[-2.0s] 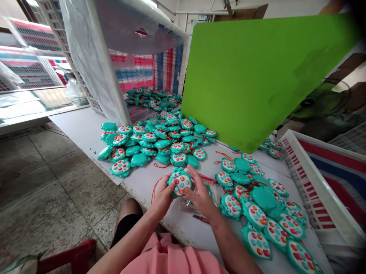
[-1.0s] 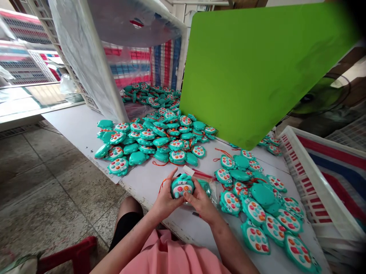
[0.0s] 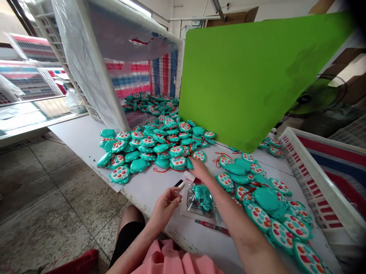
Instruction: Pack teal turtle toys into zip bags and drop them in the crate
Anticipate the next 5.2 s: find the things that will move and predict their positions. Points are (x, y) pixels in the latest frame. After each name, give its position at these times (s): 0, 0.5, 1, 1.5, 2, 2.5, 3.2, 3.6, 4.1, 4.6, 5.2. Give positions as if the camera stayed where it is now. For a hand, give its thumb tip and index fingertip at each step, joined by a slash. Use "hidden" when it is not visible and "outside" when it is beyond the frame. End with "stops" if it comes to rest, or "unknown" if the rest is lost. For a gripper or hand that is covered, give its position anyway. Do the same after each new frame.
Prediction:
teal turtle toy: (190, 164) (184, 181) (179, 190) (178, 191) (177, 207) stops
red utility knife: (213, 226) (213, 226) (213, 226) (213, 226) (208, 223) (208, 218) (197, 207) stops
left hand: (181, 197)/(181, 191) (176, 182)/(182, 179) (169, 182)/(179, 180) (171, 183)/(181, 182) (173, 204)/(177, 194) (176, 215)/(176, 198) (176, 213)/(170, 198) (177, 213)/(171, 198) stops
right hand: (191, 169)/(187, 157) (195, 186)/(189, 172) (186, 204)/(189, 177) (187, 202)/(187, 180) (210, 229)/(205, 226) (209, 222)/(203, 216) (193, 208)/(191, 208) (191, 209)/(192, 213) stops

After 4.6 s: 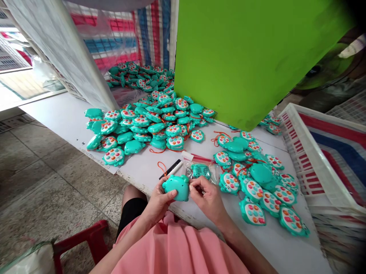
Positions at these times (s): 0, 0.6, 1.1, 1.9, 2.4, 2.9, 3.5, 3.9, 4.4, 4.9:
teal turtle toy: (176, 187) (176, 189) (174, 189) (176, 190) (176, 185) (183, 184) (180, 187) (206, 168) (254, 163) (254, 163)
teal turtle toy: (197, 135) (197, 135) (197, 135) (197, 135) (197, 135) (197, 135) (197, 135) (197, 135) (198, 136) (198, 151)
red utility knife: (198, 190) (198, 188) (197, 189) (198, 188) (220, 208) stops
left hand: (177, 191)/(171, 178) (177, 191)/(172, 177) (176, 191)/(171, 176) (177, 191)/(172, 177) (167, 177)/(173, 173) (173, 181)/(177, 168) (184, 184)/(178, 163) (187, 188)/(181, 167) (179, 180)/(179, 176) (180, 176)/(179, 168)
right hand: (192, 187)/(192, 191) (191, 186)/(192, 190) (190, 187)/(191, 189) (191, 185)/(192, 188) (203, 204)/(200, 207) (185, 186)/(181, 172) (193, 176)/(188, 169) (210, 166)/(210, 158) (196, 141)/(204, 129) (195, 159)/(198, 138)

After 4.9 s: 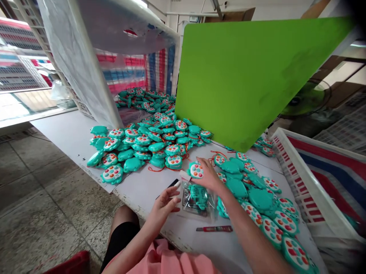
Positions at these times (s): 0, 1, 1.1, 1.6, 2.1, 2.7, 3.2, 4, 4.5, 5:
teal turtle toy: (196, 170) (217, 180) (232, 183) (234, 189) stops
teal turtle toy: (172, 150) (172, 150) (172, 150) (173, 150) (192, 147) (180, 189) (178, 196) (176, 225) (176, 221) (171, 219)
red utility knife: (215, 229) (215, 229) (215, 229) (215, 229) (215, 229) (215, 229) (215, 229) (208, 230) (209, 230) (190, 229)
left hand: (178, 196)/(178, 188) (183, 205)/(177, 184) (181, 203)/(177, 186) (172, 198)/(171, 192) (173, 198)/(172, 193) (186, 199)/(172, 175) (169, 185)/(170, 192) (176, 231)/(177, 209) (177, 232)/(175, 206) (174, 229)/(168, 207)
right hand: (193, 178)/(196, 158) (217, 182)/(218, 172) (233, 177)/(235, 169) (173, 158)/(178, 144) (201, 145)/(188, 145) (194, 183)/(181, 182) (188, 193)/(179, 188) (211, 233)/(207, 226) (213, 232)/(205, 225) (188, 227)/(185, 226)

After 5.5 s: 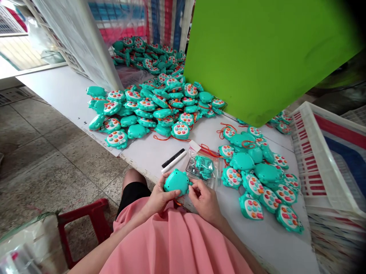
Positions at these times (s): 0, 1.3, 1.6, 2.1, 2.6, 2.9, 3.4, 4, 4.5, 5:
teal turtle toy: (177, 183) (179, 192) (180, 194) (180, 193) (180, 193) (180, 193) (180, 194) (180, 194) (179, 198) (180, 193)
red utility knife: (196, 190) (196, 194) (199, 196) (198, 196) (198, 197) (198, 195) (197, 196) (197, 195) (214, 199) (222, 200)
left hand: (180, 192)/(173, 174) (181, 198)/(178, 180) (181, 199)/(181, 180) (183, 196)/(183, 180) (183, 195)/(183, 181) (183, 196)/(183, 181) (183, 196)/(182, 181) (182, 197)/(183, 181) (179, 184)/(178, 186) (182, 187)/(181, 179)
right hand: (191, 187)/(189, 185) (192, 190)/(189, 191) (190, 193)/(187, 197) (190, 189)/(186, 188) (189, 188)/(186, 188) (190, 186)/(187, 187) (189, 187)/(186, 189) (190, 186)/(187, 188) (210, 194)/(208, 195) (217, 194)/(214, 190)

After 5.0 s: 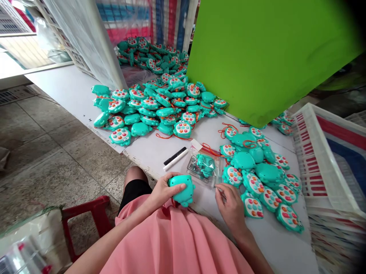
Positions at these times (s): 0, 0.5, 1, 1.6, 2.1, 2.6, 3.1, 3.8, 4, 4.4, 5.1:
teal turtle toy: (181, 189) (184, 168) (188, 165) (211, 144) (219, 135) stops
teal turtle toy: (182, 129) (182, 129) (182, 129) (182, 129) (182, 128) (181, 137) (185, 156) (230, 140) (234, 142) stops
teal turtle toy: (188, 118) (188, 118) (188, 118) (188, 118) (188, 118) (188, 118) (188, 118) (188, 118) (188, 118) (182, 136) (180, 153)
red utility knife: (222, 196) (244, 201) stops
left hand: (183, 183)/(183, 176) (177, 161)/(185, 159) (187, 168)/(182, 149) (187, 163)/(182, 148) (180, 160)/(179, 156) (173, 151)/(171, 143) (182, 156)/(182, 146) (182, 158)/(178, 150) (180, 159)/(178, 154) (175, 158)/(173, 155) (184, 159)/(175, 142)
right hand: (217, 191)/(215, 187) (199, 171)/(186, 168) (198, 162)/(195, 151) (212, 148)/(212, 138) (185, 137)/(190, 119) (178, 148)/(182, 122) (190, 155)/(189, 145) (222, 135)/(222, 131) (196, 131)/(195, 131) (187, 133)/(187, 133) (186, 157)/(185, 147)

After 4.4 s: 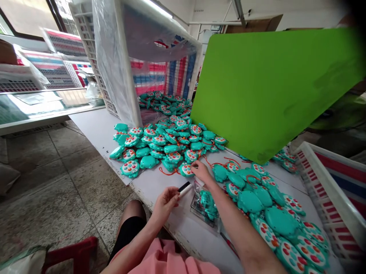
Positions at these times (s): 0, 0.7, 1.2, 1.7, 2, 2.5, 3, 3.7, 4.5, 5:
teal turtle toy: (186, 170) (185, 190) (186, 193) (192, 198) (195, 196) (259, 186) (261, 189) stops
teal turtle toy: (191, 156) (191, 156) (191, 156) (191, 156) (191, 156) (191, 156) (197, 158) (243, 180) (209, 194) (212, 197)
left hand: (180, 194)/(178, 190) (188, 196)/(181, 177) (184, 193)/(183, 183) (193, 206)/(181, 174) (192, 201)/(183, 175) (192, 201)/(191, 192) (186, 199)/(185, 195) (191, 197)/(187, 185) (189, 195)/(189, 184) (196, 204)/(189, 185)
right hand: (192, 167)/(191, 167) (191, 194)/(190, 183) (191, 198)/(189, 186) (200, 202)/(197, 185) (202, 202)/(192, 190) (263, 193)/(259, 181) (187, 167)/(188, 156) (208, 180)/(204, 176) (202, 196)/(198, 189) (203, 197)/(197, 188)

